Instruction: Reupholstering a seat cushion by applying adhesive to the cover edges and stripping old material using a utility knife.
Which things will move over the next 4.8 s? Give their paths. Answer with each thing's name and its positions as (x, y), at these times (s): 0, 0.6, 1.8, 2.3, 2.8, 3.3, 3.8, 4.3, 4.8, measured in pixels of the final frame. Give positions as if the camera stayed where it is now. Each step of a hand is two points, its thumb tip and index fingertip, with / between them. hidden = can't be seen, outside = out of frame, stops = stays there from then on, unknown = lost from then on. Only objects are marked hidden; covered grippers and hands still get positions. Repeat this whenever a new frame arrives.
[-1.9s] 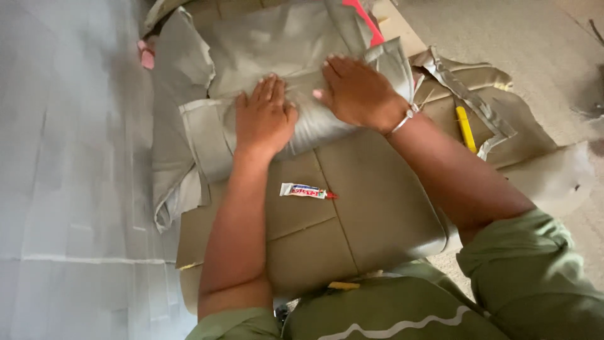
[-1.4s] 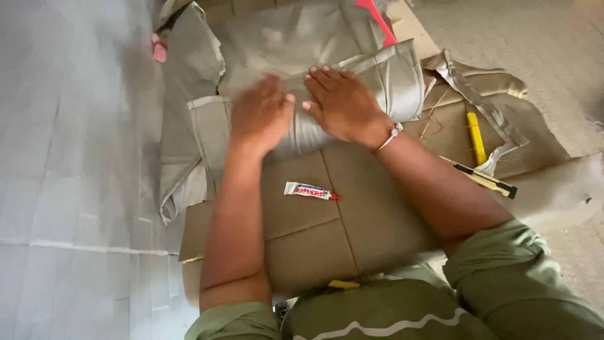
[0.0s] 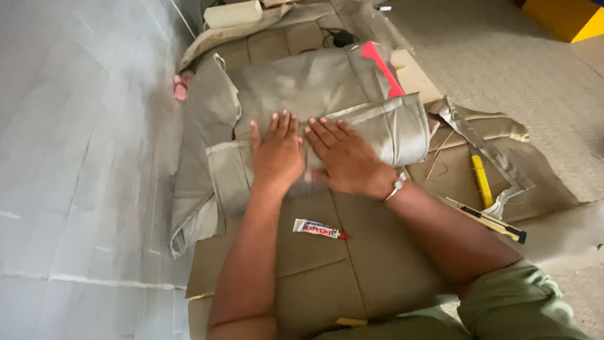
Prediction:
grey foam-backed seat cover: (297, 132) (300, 134) (307, 139) (310, 130) (315, 134) (314, 136) (312, 134) (308, 130) (308, 131)
white glue tube with red nozzle: (320, 229) (320, 229) (320, 229) (320, 229) (320, 229) (320, 229) (320, 229) (314, 233) (344, 89)
left hand: (300, 138)/(293, 118) (302, 139)/(291, 124) (300, 135)/(286, 110) (306, 120)/(289, 103) (285, 154)/(281, 128) (278, 136)/(289, 139) (277, 137)/(250, 100) (284, 142)/(268, 115) (313, 150)/(309, 130)
right hand: (309, 175)/(307, 130) (316, 176)/(307, 145) (334, 135)/(342, 102) (340, 120)/(352, 92) (370, 131)/(354, 117) (359, 111)/(359, 118) (353, 141)/(348, 118) (328, 233)/(316, 232) (336, 105)/(343, 88)

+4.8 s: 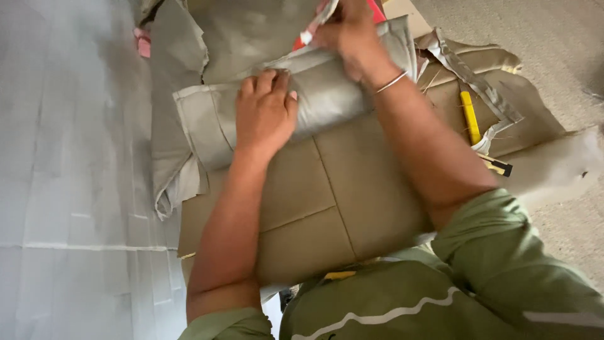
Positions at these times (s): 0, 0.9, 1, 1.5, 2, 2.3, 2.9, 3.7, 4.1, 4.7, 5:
white glue tube with red nozzle: (319, 21) (336, 47) (334, 42) (328, 45) (335, 47) (322, 53) (324, 55) (347, 68) (353, 81) (344, 24) (335, 44)
left hand: (290, 95)/(285, 73) (270, 71)/(281, 67) (265, 72)/(277, 64) (271, 71)/(276, 60) (286, 60)/(283, 65) (290, 58)/(286, 64) (271, 81)/(268, 64) (263, 91)/(281, 87) (316, 95)/(312, 69) (322, 122)/(321, 84) (328, 133)/(322, 85)
right hand: (311, 40)/(317, 18) (341, 53)/(346, 45) (335, 52)/(336, 36) (342, 50)/(333, 38) (348, 49)/(339, 50) (317, 54)/(317, 57) (341, 57)/(331, 54) (357, 66)/(325, 71) (371, 78)/(341, 80) (326, 10)/(334, 15) (317, 44)/(329, 38)

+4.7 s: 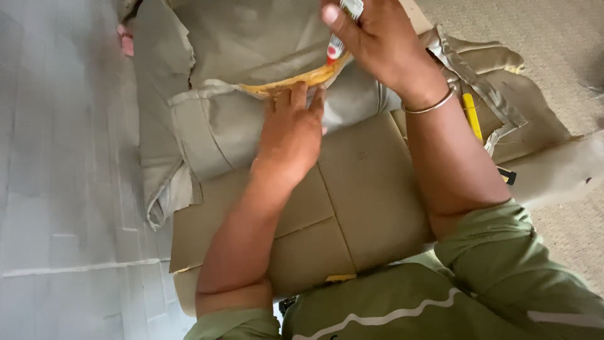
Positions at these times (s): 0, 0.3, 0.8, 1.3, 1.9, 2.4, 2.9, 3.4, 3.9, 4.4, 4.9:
white glue tube with red nozzle: (343, 28) (334, 48) (327, 52) (330, 54) (319, 60) (322, 50) (301, 71) (331, 43) (333, 84) (323, 52) (317, 112)
left hand: (320, 129)/(319, 89) (326, 140)/(319, 90) (325, 138)/(320, 93) (326, 138)/(306, 92) (322, 141)/(309, 90) (320, 141)/(309, 92) (301, 139)/(282, 113) (305, 123)/(288, 79) (303, 121)/(295, 88) (240, 89)/(231, 77) (288, 86)/(269, 58)
right hand: (324, 14)/(333, 17) (314, 49)/(326, 41) (307, 57)/(314, 52) (316, 60)/(324, 54) (310, 65)/(316, 60) (320, 60)/(322, 55) (292, 70)/(301, 65) (336, 50)/(323, 35) (344, 82)/(322, 83) (338, 49)/(328, 37) (330, 113)/(312, 111)

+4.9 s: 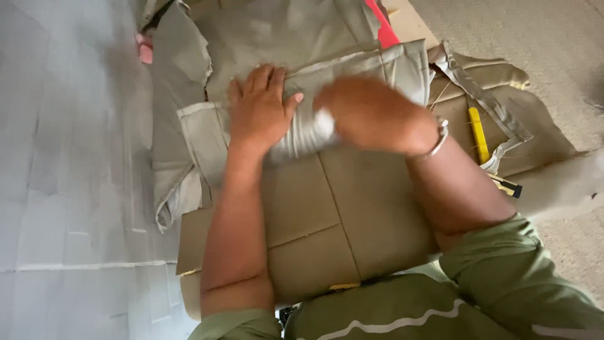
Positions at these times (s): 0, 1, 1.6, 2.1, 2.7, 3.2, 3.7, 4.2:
grey foam-backed seat cover: (288, 87) (284, 90) (284, 87) (293, 94) (299, 154) (306, 157) (294, 131) (284, 148)
white glue tube with red nozzle: (327, 122) (322, 196) (322, 196) (337, 200) (439, 159) stops
red foam block: (381, 23) (381, 23) (381, 23) (381, 23) (381, 23) (346, 72) outside outside
left hand: (300, 97)/(282, 70) (275, 86)/(255, 66) (272, 86)/(256, 65) (273, 106)/(269, 86) (284, 176)/(273, 165) (232, 61)/(241, 60) (258, 97)/(263, 97) (256, 114)/(261, 101)
right hand: (340, 124)/(322, 121) (305, 91)/(306, 57) (316, 85)/(316, 61) (359, 191)/(348, 186) (442, 116)/(419, 111) (360, 74)/(340, 58) (496, 2)/outside outside

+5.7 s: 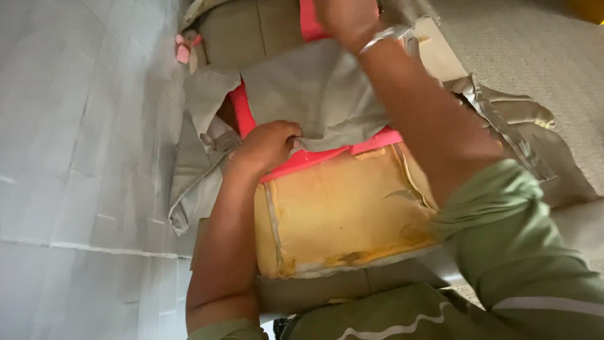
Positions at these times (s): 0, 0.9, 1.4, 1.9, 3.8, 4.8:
grey foam-backed seat cover: (307, 165) (321, 171) (318, 168) (314, 162) (317, 144) (322, 157)
red foam block: (316, 9) (285, 26) (285, 26) (285, 26) hidden hidden
red foam block: (376, 141) (404, 103) (353, 53) (317, 17) hidden hidden
left hand: (289, 139)/(293, 146) (282, 99)/(285, 95) (303, 135)/(303, 133) (297, 135)/(302, 138) (263, 90)/(265, 87) (184, 168)/(183, 171)
right hand: (334, 3)/(332, 15) (408, 115)/(376, 99) unknown

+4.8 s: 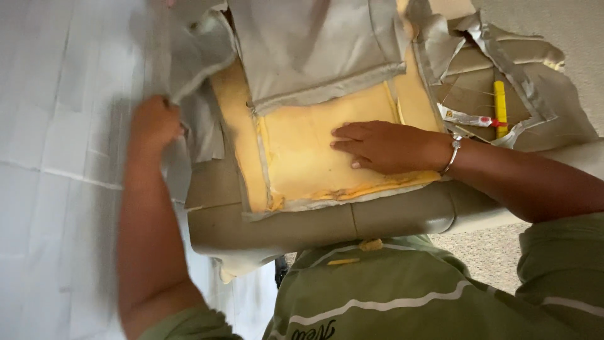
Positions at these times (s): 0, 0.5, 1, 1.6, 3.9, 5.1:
grey foam-backed seat cover: (311, 99) (324, 90) (329, 89) (322, 90) (313, 80) (312, 82)
yellow utility knife: (500, 107) (500, 107) (500, 107) (500, 107) (519, 14) hidden
left hand: (172, 110)/(172, 115) outside (313, 42)/(305, 26) outside outside outside
right hand: (351, 165)/(334, 146) (365, 150)/(337, 139) (422, 155)/(404, 128) (488, 113)/(478, 97) (514, 34)/(532, 34) unknown

